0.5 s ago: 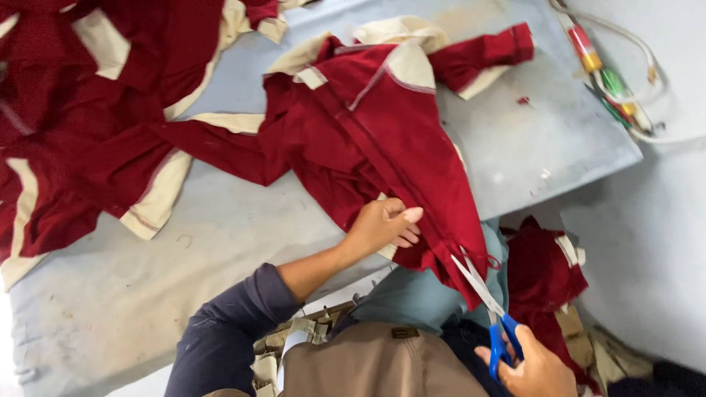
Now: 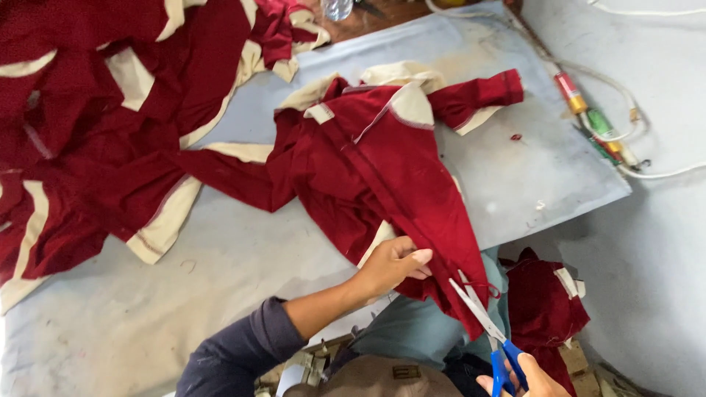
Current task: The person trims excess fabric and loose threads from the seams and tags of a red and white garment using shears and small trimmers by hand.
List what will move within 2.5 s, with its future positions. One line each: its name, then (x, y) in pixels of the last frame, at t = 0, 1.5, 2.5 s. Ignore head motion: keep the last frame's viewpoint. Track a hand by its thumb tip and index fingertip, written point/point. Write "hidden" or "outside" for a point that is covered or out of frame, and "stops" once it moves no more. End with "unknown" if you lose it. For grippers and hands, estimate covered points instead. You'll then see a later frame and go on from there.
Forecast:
blue-handled scissors: (493, 332) (483, 319) (476, 304)
left hand: (429, 253)/(433, 258) (427, 262)/(443, 260) (432, 271)/(401, 267)
right hand: (476, 387)/(495, 362) (481, 362)/(517, 356) (475, 341)/(510, 339)

